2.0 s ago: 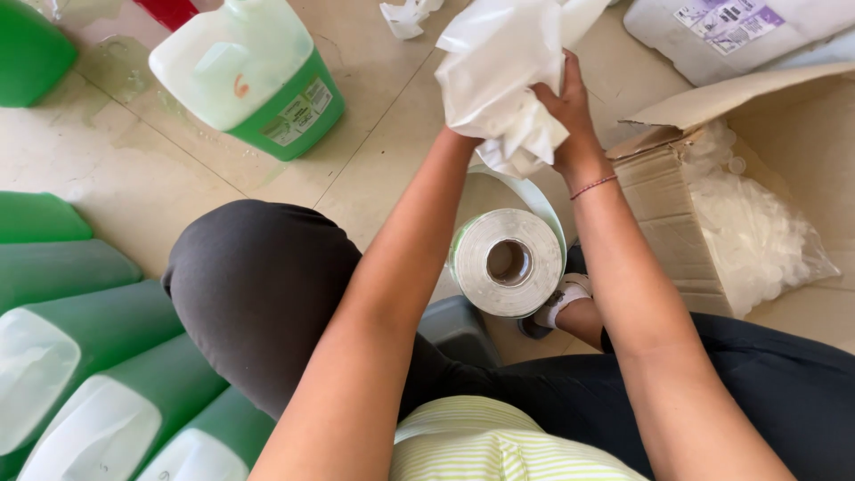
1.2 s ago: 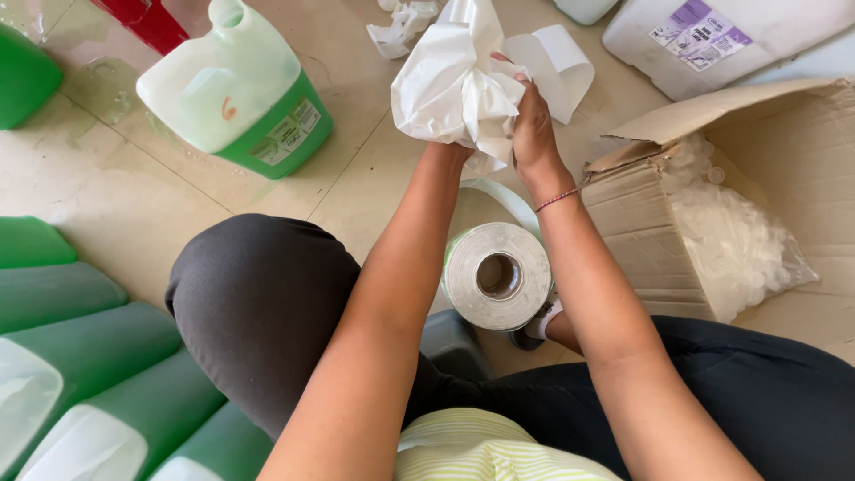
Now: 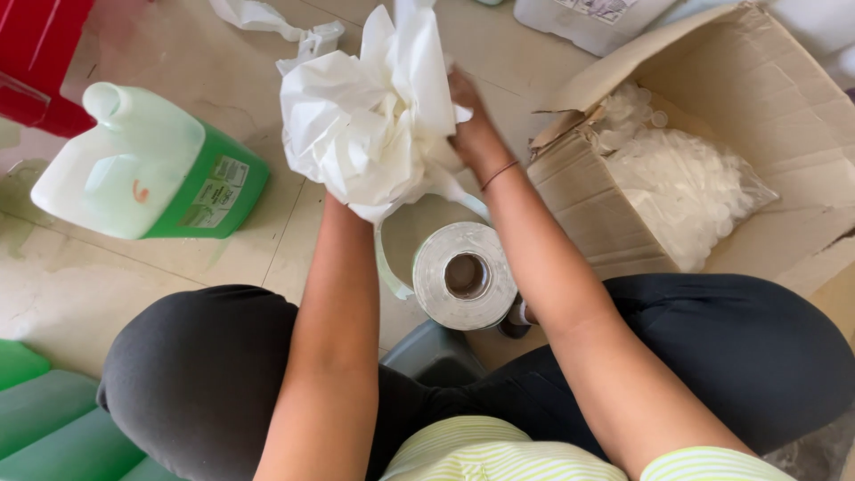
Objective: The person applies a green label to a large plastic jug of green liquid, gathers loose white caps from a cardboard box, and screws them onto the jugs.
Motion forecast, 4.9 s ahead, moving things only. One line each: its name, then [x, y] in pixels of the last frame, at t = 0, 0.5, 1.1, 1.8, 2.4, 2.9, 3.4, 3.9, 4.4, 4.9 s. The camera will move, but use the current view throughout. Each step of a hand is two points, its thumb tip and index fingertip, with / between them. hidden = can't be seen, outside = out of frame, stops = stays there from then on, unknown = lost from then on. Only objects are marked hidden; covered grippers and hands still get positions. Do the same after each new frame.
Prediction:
large crumpled white backing paper: [367, 120] [364, 120] [421, 137] [393, 134] [459, 141] [452, 137] [435, 117] [454, 112] [458, 121] [462, 85]
small strip of white backing paper: [297, 35] [297, 35] [297, 35] [297, 35] [297, 35] [297, 35] [297, 35] [300, 35] [368, 7] [383, 102]
right hand: [435, 72]/[419, 61] [409, 109]/[433, 64] [494, 59]/[493, 32] [387, 137]/[401, 71] [456, 125]/[435, 114] [441, 149]/[437, 128] [447, 84]/[451, 71] [479, 104]/[475, 102] [481, 120]/[490, 110] [473, 95]/[476, 99]

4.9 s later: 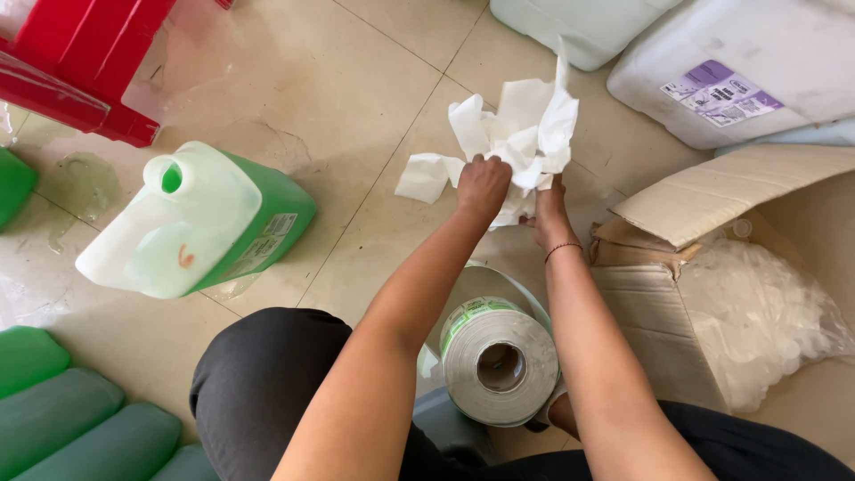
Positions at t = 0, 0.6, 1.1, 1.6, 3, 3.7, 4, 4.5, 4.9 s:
large crumpled white backing paper: [524, 144] [509, 160] [505, 157] [504, 168] [509, 151] [535, 160] stops
left hand: [495, 178]/[501, 171] [512, 197]/[510, 175] [474, 161]/[426, 143] [489, 185]/[480, 170] [531, 191]/[478, 148] [677, 261]/[686, 238] [653, 273]/[688, 223] [636, 303]/[636, 295] [673, 316]/[645, 305]
right hand: [536, 166]/[536, 164] [523, 185]/[548, 173] [532, 160]/[527, 150] [497, 178]/[491, 172] [785, 196]/[797, 171] [731, 228]/[725, 217] [731, 224]/[711, 228] [733, 226]/[731, 220] [692, 214]/[690, 206]

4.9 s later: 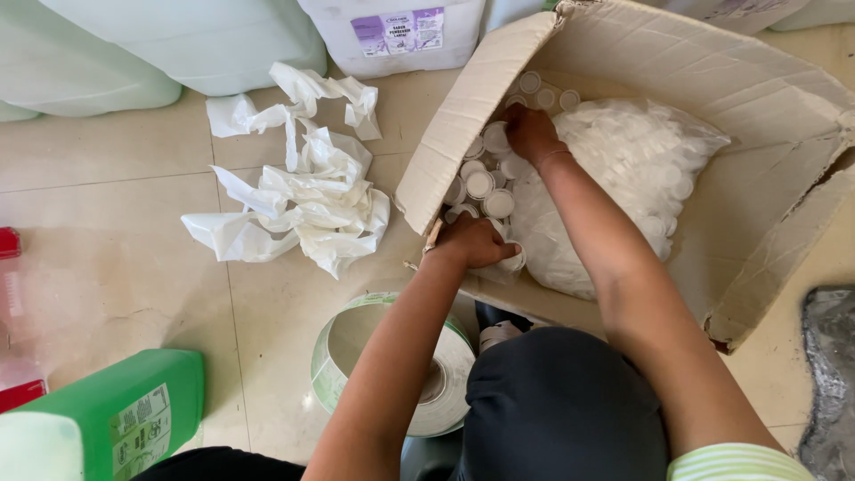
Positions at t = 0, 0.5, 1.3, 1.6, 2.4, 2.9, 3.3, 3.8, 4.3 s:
white screw cap: hidden hidden [502, 170] [492, 179] [496, 177] [484, 199] [492, 214] hidden hidden
translucent inner plug: hidden hidden hidden hidden [517, 175] [521, 160] [522, 157] [531, 155] [543, 153]
left hand: [517, 251]/[501, 248] [510, 245]/[497, 239] [511, 203]/[493, 148] [509, 199]/[488, 155] [513, 196]/[486, 167] [497, 213]/[478, 180] [487, 224]/[473, 193] [487, 219]/[480, 187] [481, 208]/[445, 147]
right hand: [508, 123]/[504, 116] [516, 144]/[508, 131] [518, 138]/[495, 156] [505, 152]/[492, 176] [516, 138]/[501, 163] [519, 152]/[511, 143] [520, 155]/[510, 152] [456, 155]/[462, 147] [525, 117]/[518, 128]

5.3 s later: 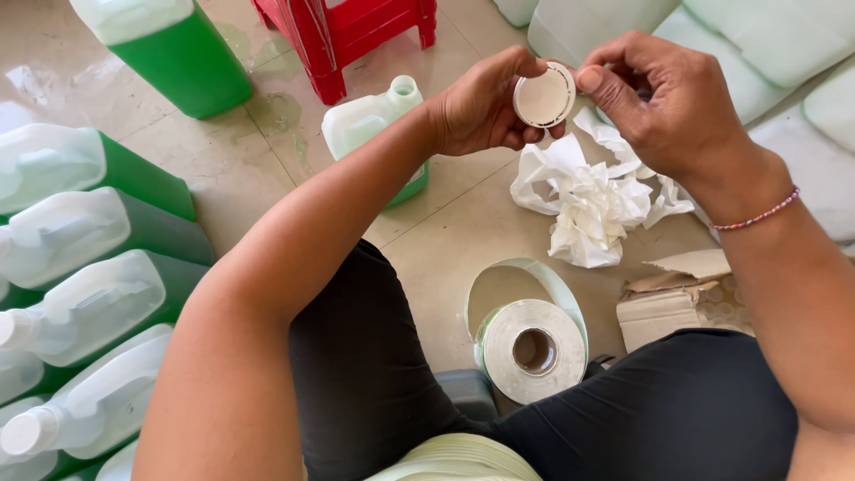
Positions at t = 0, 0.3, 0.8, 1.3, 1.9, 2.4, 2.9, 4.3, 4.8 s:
labelled jug of green liquid with an orange mark: [374, 136] [374, 136] [374, 136] [374, 136] [374, 136] [374, 136] [374, 136] [405, 143] [406, 132]
white screw cap: [544, 95] [509, 74] [374, 46] hidden hidden hidden hidden [422, 77] [423, 77]
translucent inner plug: hidden hidden [505, 120] [429, 65] [430, 83] hidden hidden hidden hidden
left hand: [541, 61]/[569, 98] [521, 61]/[530, 72] [396, 42]/[380, 42] [369, 67]/[378, 65] [400, 97]/[403, 81] [415, 101]/[420, 94] [413, 95]/[419, 91] [392, 125]/[377, 100] [395, 117]/[379, 96]
right hand: [581, 82]/[583, 77] [497, 126]/[498, 93] [505, 107]/[494, 107] [430, 62]/[425, 53] [431, 76]/[428, 71] [432, 76]/[433, 82] [429, 75]/[427, 55] [403, 94]/[438, 71] [408, 80]/[422, 64]

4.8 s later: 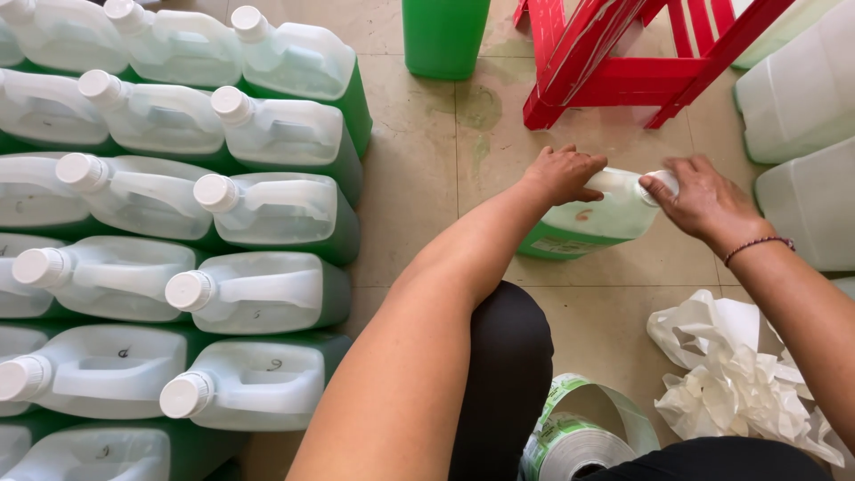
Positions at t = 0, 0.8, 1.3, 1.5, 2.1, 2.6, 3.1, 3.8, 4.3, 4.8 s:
labelled jug of green liquid with an orange mark: [588, 214] [591, 220] [595, 222] [599, 222] [601, 221] [606, 226] [606, 227] [599, 223] stops
left hand: [598, 201]/[594, 172] [600, 206]/[595, 177] [603, 211]/[596, 184] [606, 215]/[594, 191] [609, 217]/[598, 197] [616, 222]/[603, 203] stops
right hand: [645, 182]/[660, 172] [637, 186]/[661, 175] [648, 169]/[667, 179] [647, 160]/[669, 173] [649, 168]/[673, 171] [647, 176]/[671, 169] [658, 166]/[679, 174] [657, 170]/[679, 173] [663, 165]/[679, 174] [652, 172]/[676, 170]

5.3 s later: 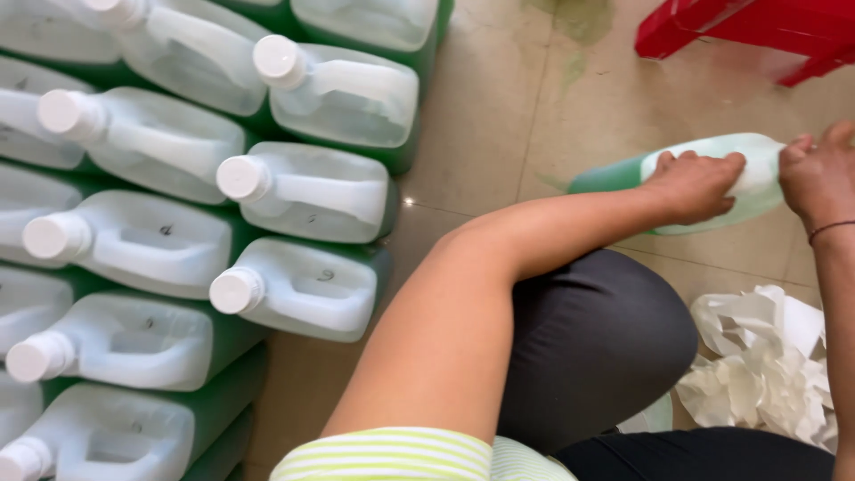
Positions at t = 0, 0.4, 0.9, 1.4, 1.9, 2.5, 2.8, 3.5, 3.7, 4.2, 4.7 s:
labelled jug of green liquid with an orange mark: [688, 187] [687, 186] [689, 183] [704, 185] [696, 185] [705, 194] [675, 203] [455, 368] [448, 366] outside outside
white screw cap: hidden hidden hidden [798, 143] [781, 140] [800, 157] [784, 170] [540, 346] [528, 328] [571, 435] outside
left hand: [726, 204]/[728, 174] [720, 200]/[730, 181] [724, 197]/[731, 176] [736, 190]/[721, 160] [731, 188]/[710, 174] [752, 196]/[760, 136] [722, 209]/[750, 142] [479, 368]/[531, 310] [473, 369]/[514, 298] outside/[540, 363] outside/[163, 451]
right hand: [801, 147]/[814, 144] [795, 137]/[783, 148] [811, 130]/[813, 140] [781, 135]/[833, 136] [785, 127]/[807, 140] [731, 221]/[729, 210] [744, 257]/[734, 239] [774, 314]/[763, 314] [767, 325]/[756, 335] [801, 312]/[786, 319] [783, 280]/[776, 295]

